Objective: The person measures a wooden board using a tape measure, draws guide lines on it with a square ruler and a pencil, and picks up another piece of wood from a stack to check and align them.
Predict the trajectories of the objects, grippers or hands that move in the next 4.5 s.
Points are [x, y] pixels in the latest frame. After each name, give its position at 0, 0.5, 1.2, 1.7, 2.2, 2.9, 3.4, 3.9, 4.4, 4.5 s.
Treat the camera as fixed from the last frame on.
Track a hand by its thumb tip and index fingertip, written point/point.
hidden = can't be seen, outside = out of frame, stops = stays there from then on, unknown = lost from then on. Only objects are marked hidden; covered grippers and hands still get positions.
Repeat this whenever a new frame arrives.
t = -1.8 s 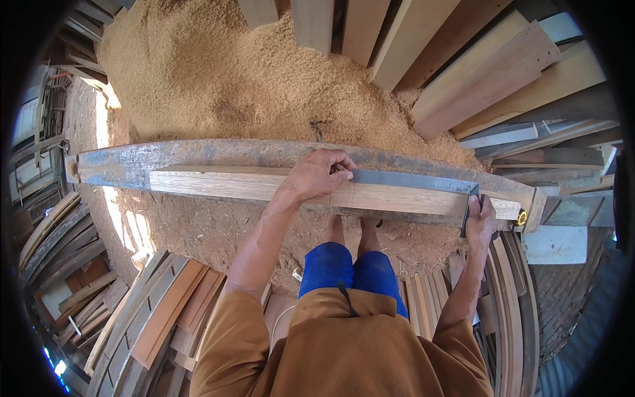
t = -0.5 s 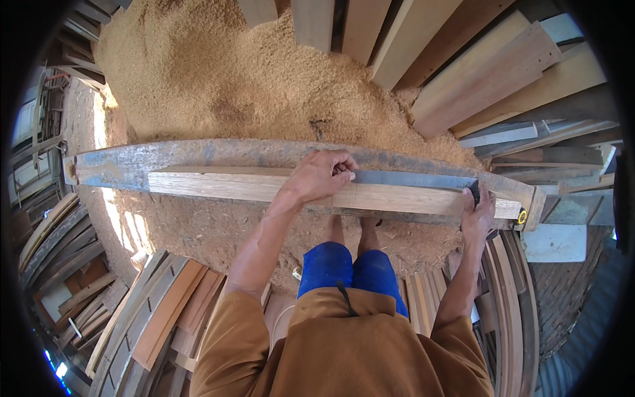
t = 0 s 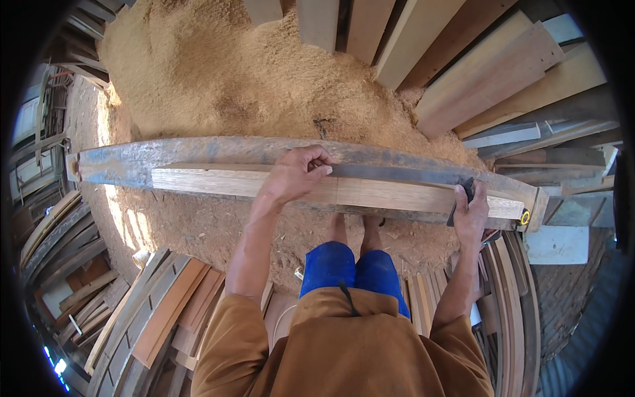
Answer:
metal try square with black handle: [422, 178] [421, 178] [422, 178] [434, 169] [463, 171] [463, 172] [480, 175] [519, 195] [513, 185] [514, 183]
narrow pale wooden beam: [342, 191] [342, 191] [342, 191] [342, 191] [384, 189] [393, 190] [395, 188] [398, 189] [394, 197] [393, 195]
left hand: [329, 170]/[327, 164] [333, 172]/[332, 165] [331, 173]/[331, 166] [334, 165]/[332, 155] [316, 157]/[311, 151] [330, 202]/[345, 166] [330, 197]/[338, 166] [328, 196]/[334, 165] [323, 203]/[332, 184] [326, 198]/[333, 179]
right hand: [458, 188]/[471, 181] [461, 187]/[473, 183] [459, 188]/[472, 183] [466, 188]/[473, 186] [449, 186]/[456, 189] [449, 183]/[452, 188] [466, 185]/[464, 186] [505, 216]/[499, 215] [494, 213]/[498, 217] [496, 212]/[499, 218]

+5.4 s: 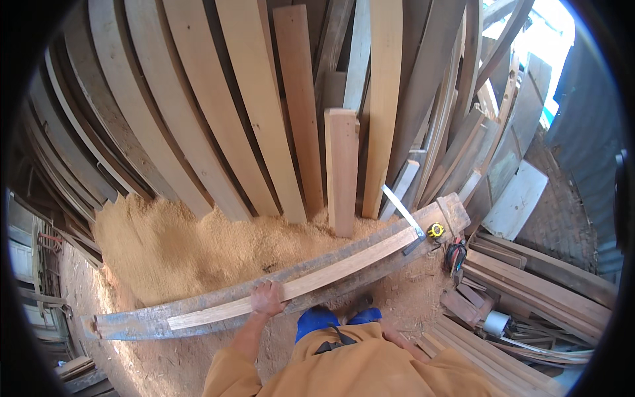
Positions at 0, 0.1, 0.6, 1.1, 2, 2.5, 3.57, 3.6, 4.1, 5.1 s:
wide reddish wooden plank with knots: [302, 109] [302, 109] [302, 109] [302, 109] [302, 109] [302, 109] [302, 109] [302, 109] [311, 96] [302, 137]
left hand: [288, 301]/[276, 288] [291, 300]/[279, 284] [294, 297]/[284, 280] [295, 297]/[285, 278] [289, 302]/[275, 288] [285, 307]/[274, 290] [288, 306]/[279, 290] [288, 307]/[278, 290] [285, 303]/[280, 290] [292, 299]/[281, 285]
right hand: [372, 326]/[374, 324] [368, 321]/[370, 320] [380, 288]/[384, 288] [399, 247]/[405, 241] [375, 215]/[376, 216] [372, 200]/[374, 194] [316, 73]/[330, 57] [312, 69]/[327, 53] [310, 69]/[319, 61] [305, 149]/[315, 125]

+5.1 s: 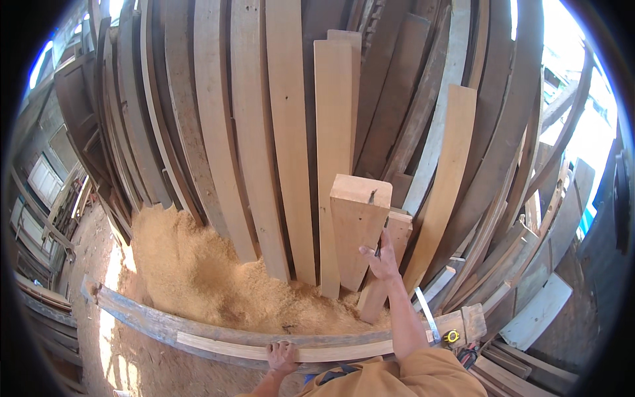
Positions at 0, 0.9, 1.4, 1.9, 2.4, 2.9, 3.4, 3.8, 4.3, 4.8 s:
wide reddish wooden plank with knots: [356, 230] [347, 256] [338, 265] [329, 265] [307, 287] [307, 302] [312, 298] [322, 293] [296, 247] [224, 239]
dark pencil: [380, 243] [377, 266] [372, 277] [372, 262] [364, 268] [360, 275] [359, 270] [359, 265] [358, 259] [310, 266]
left hand: [298, 362]/[293, 347] [298, 360]/[292, 346] [297, 360]/[291, 346] [295, 362]/[287, 346] [290, 364]/[284, 345] [320, 302]/[303, 283] [313, 280]/[318, 271] [328, 281]/[327, 267] [319, 276]/[288, 251] [295, 307]/[290, 284]
right hand: [357, 248]/[371, 227] [352, 275]/[368, 251] [351, 285]/[365, 259] [348, 287]/[362, 262] [347, 296]/[354, 269] [346, 304]/[352, 275] [390, 307]/[395, 293] [370, 303]/[379, 278] [348, 288]/[347, 259] [288, 306]/[297, 265]

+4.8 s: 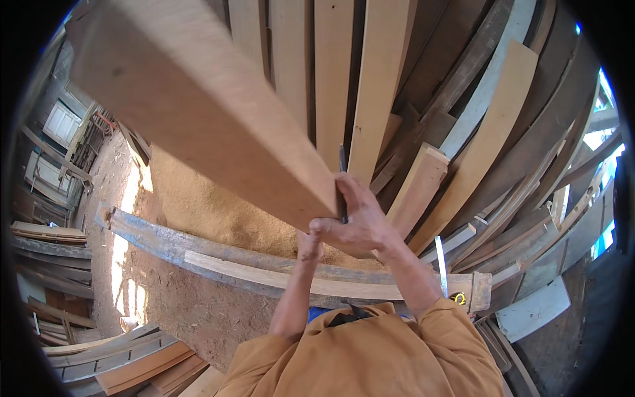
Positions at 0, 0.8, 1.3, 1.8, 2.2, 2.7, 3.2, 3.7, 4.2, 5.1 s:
wide reddish wooden plank with knots: [248, 149] [188, 286] [209, 286] [223, 270] [224, 267] [227, 261] [224, 264] [213, 286] [199, 296] [205, 284]
dark pencil: [343, 184] hidden hidden hidden hidden hidden hidden hidden [283, 297] hidden
left hand: [316, 231]/[313, 205] [195, 267]/[204, 265] [197, 279]/[202, 279] [185, 282]/[192, 261] [191, 266]/[196, 258] [211, 266]/[217, 258] [227, 280]/[243, 264] [243, 316]/[264, 283] [230, 323]/[236, 300] [251, 318]/[258, 306]
right hand: [312, 227]/[328, 181] [432, 228]/[428, 234] [425, 233]/[419, 230] [426, 236]/[421, 225] [383, 246]/[380, 237] [356, 238]/[351, 246] [311, 248]/[308, 251] [296, 291]/[298, 286] [274, 314]/[278, 306] [277, 308]/[275, 316]

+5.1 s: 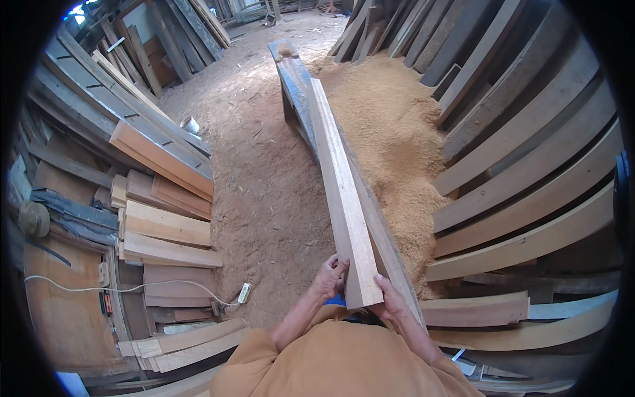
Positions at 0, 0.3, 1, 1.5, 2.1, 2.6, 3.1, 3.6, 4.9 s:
wide reddish wooden plank with knots: [342, 194] [344, 199] [348, 201] [353, 201] [359, 208] [360, 204] [355, 190] [372, 157] [343, 173]
dark pencil: hidden hidden hidden hidden hidden hidden [404, 255] [429, 210] hidden
left hand: [344, 257]/[349, 253] [351, 266]/[345, 252] [349, 277]/[346, 250] [355, 279]/[350, 253] [363, 272]/[353, 246] [362, 267]/[353, 244] [357, 245]/[376, 242] [335, 183]/[371, 172] [345, 226]/[383, 237]
right hand: [374, 275]/[358, 276] [375, 275]/[364, 278] [381, 273]/[368, 276] [386, 273]/[374, 274] [394, 268]/[382, 267] [395, 267]/[382, 267] [390, 272]/[389, 262] [380, 257]/[418, 193] [366, 211]/[355, 222]

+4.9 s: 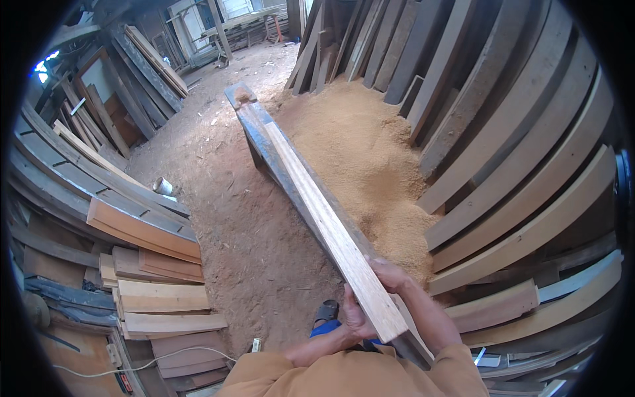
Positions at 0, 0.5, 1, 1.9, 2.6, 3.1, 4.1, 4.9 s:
wide reddish wooden plank with knots: [329, 228] [330, 240] [325, 260] [333, 242] [352, 295] [359, 296] [331, 285] [314, 269]
dark pencil: hidden hidden [393, 314] [385, 296] hidden hidden hidden hidden
left hand: [344, 283]/[383, 284] [322, 270]/[338, 279] [304, 236]/[318, 237] [317, 224]/[329, 227] [288, 222]/[305, 223] [277, 216]/[296, 215] [314, 225]/[327, 223] [313, 232]/[320, 228]
right hand: [361, 261]/[351, 272] [368, 282]/[355, 289] [369, 335]/[382, 321] [371, 303]/[369, 305] [440, 389]/[437, 385] [449, 379]/[446, 370] outside/[442, 385] [434, 387]/[430, 380]

